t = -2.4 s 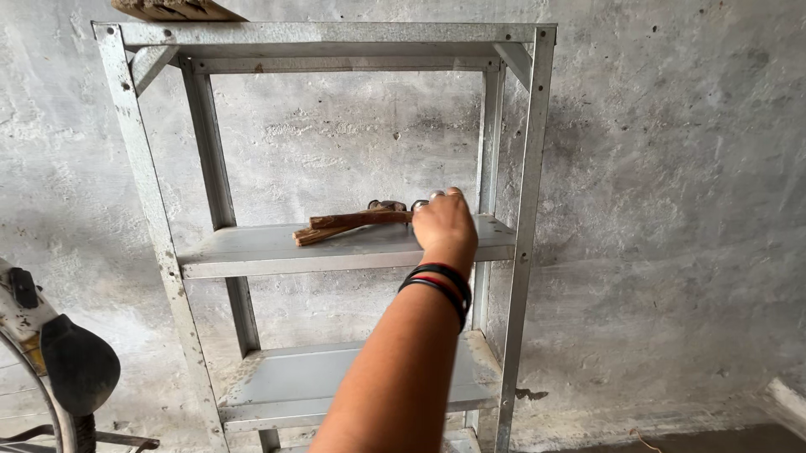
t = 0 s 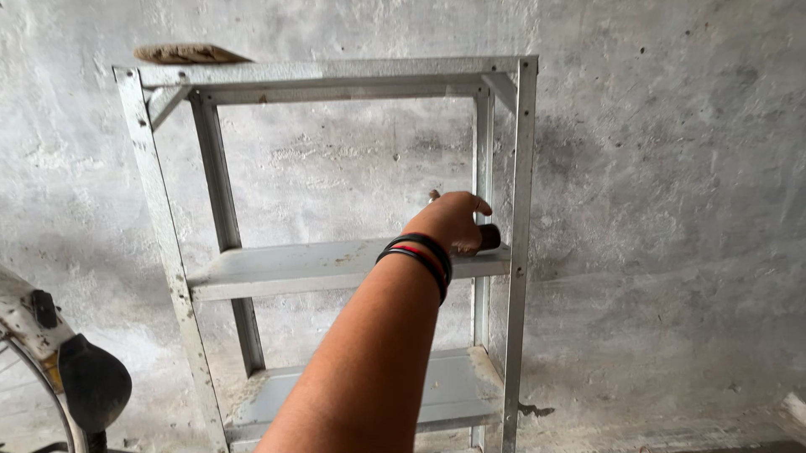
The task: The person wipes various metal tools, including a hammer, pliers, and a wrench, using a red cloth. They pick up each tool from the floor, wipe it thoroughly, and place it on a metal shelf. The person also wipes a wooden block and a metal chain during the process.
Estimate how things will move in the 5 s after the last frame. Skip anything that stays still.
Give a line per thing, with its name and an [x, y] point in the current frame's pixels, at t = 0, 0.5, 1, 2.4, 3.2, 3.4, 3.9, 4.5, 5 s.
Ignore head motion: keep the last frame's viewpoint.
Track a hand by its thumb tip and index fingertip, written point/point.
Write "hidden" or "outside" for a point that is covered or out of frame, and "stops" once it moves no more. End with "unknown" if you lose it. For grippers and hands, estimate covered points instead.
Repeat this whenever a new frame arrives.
ball-peen hammer with pale handle: hidden hidden [389, 431] [389, 431] hidden hidden hidden hidden [424, 438]
left hand: [467, 246]/[489, 214] [476, 254]/[487, 226] [558, 441]/[527, 334] outside [405, 424]/[399, 418] [404, 419]/[401, 415] [405, 437]/[406, 436] [383, 434]/[380, 434] [417, 431]/[419, 435]

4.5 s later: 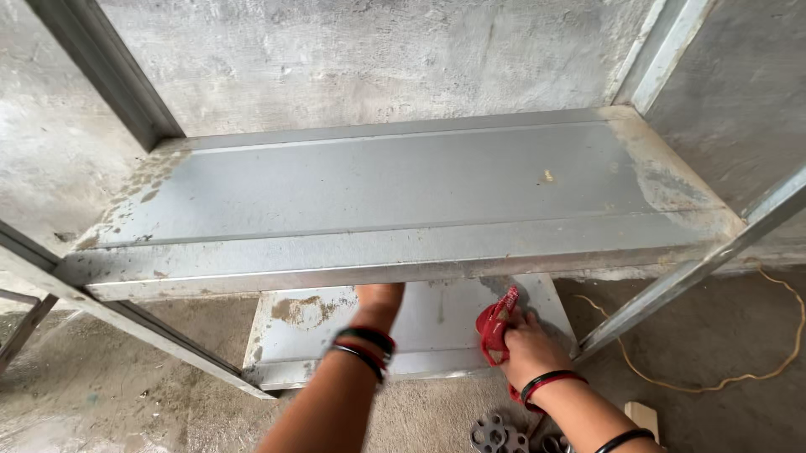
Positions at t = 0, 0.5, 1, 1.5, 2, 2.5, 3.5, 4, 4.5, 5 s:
red spotted cloth: [497, 327] [551, 336] outside hidden hidden hidden [682, 450] outside outside outside
ball-peen hammer with pale handle: hidden [495, 290] [639, 433] hidden hidden hidden hidden hidden hidden hidden
left hand: [400, 252]/[394, 250] [485, 282]/[485, 285] [608, 352]/[618, 382] unknown
right hand: [509, 357]/[504, 329] [528, 360]/[530, 310] outside unknown

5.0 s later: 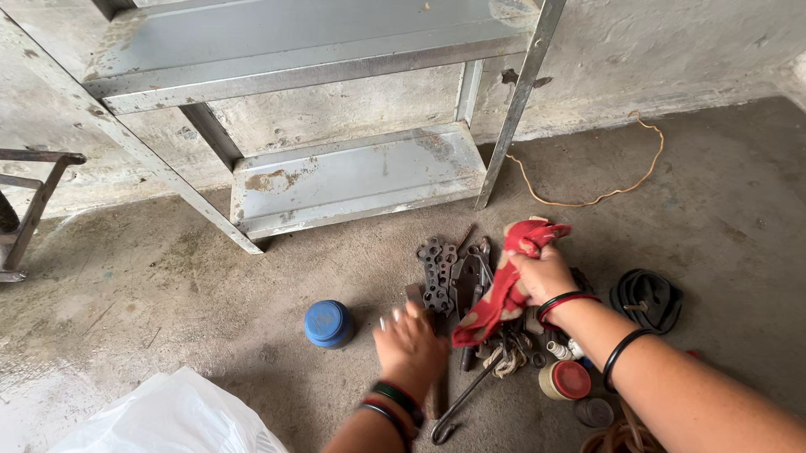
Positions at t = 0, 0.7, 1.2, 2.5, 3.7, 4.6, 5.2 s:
red spotted cloth: [509, 277] [482, 228] [516, 219] [524, 187] [574, 159] outside outside
flat tool with maroon grip: [436, 393] [425, 213] [482, 248] [487, 245] hidden hidden hidden
left hand: [445, 334]/[410, 295] [443, 220]/[446, 219] [479, 235]/[498, 240] [511, 268]/[489, 234] [541, 173]/[473, 113] unknown
right hand: [511, 251]/[518, 244] [467, 237]/[452, 246] [498, 221]/[486, 225] [522, 189]/[522, 182] [580, 90]/[556, 108] unknown

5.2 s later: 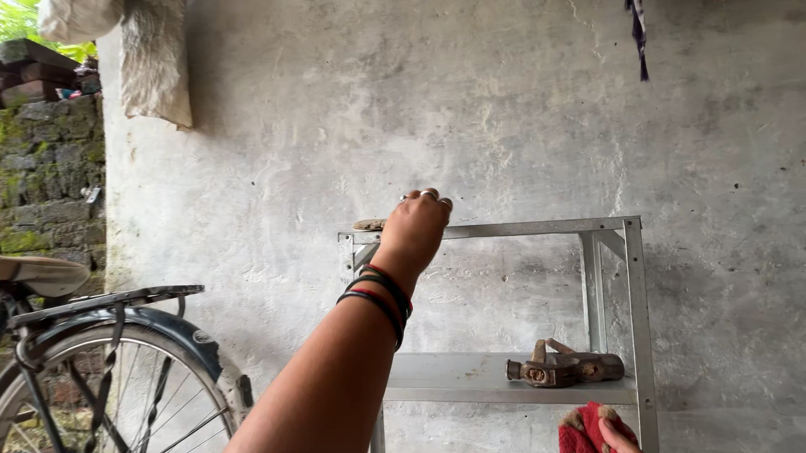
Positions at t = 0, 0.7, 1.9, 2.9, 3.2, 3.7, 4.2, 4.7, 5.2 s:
red spotted cloth: [589, 430] outside outside outside outside outside outside outside outside
flat tool with maroon grip: [476, 259] [451, 214] hidden hidden hidden hidden hidden hidden hidden
left hand: [435, 218]/[442, 214] [426, 230]/[432, 193] outside outside outside outside outside outside outside
right hand: [599, 401]/[577, 394] [613, 443]/[599, 434] outside outside outside outside outside outside outside

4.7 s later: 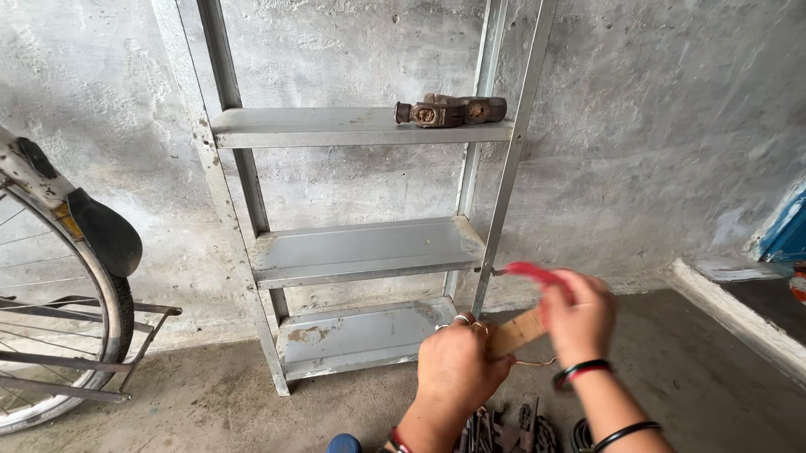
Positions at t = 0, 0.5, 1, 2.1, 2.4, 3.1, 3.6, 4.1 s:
red spotted cloth: [539, 277] [589, 278] [648, 294] [490, 284] [552, 152] outside outside [539, 24]
pale wooden block: [515, 333] [521, 311] [472, 267] [394, 219] [426, 71] outside outside outside
left hand: [512, 362]/[489, 346] [489, 313]/[484, 334] [447, 283]/[456, 316] [412, 247]/[431, 259] [464, 159]/[448, 155] [443, 169]/[408, 138] [355, 54]/outside outside
right hand: [553, 282]/[554, 273] [595, 261]/[559, 265] [647, 272]/[627, 266] [456, 314]/[454, 292] [502, 184]/[509, 163] outside outside [543, 6]/[525, 3]

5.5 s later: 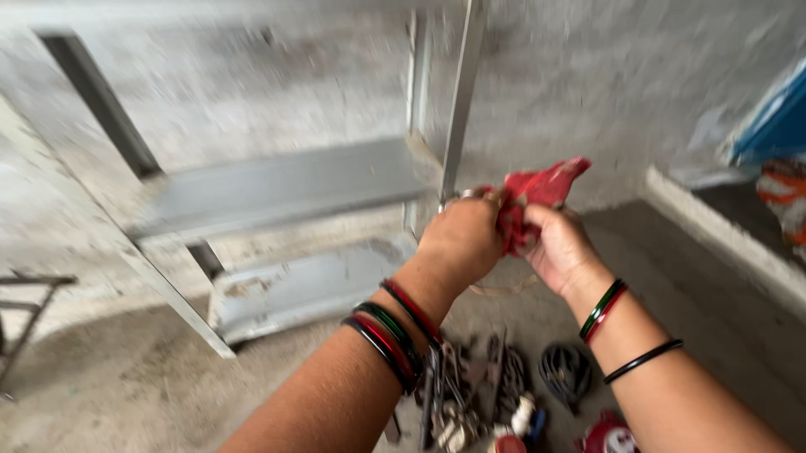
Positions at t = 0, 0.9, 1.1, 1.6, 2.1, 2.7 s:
red spotted cloth: [531, 199] [462, 360] [489, 362] [416, 335] [475, 313] [452, 289]
flat rusty metal file: [496, 371] hidden hidden [389, 310] [382, 314] [408, 300]
left hand: [504, 222]/[503, 191] [485, 370]/[496, 351] [474, 345]/[472, 324] [371, 294]/[407, 306] [332, 284]/[363, 297] [398, 287]/[427, 293]
right hand: [523, 211]/[514, 198] [473, 394]/[502, 390] [491, 363]/[500, 347] [432, 347]/[428, 315] [489, 315]/[482, 304] [448, 307]/[459, 288]

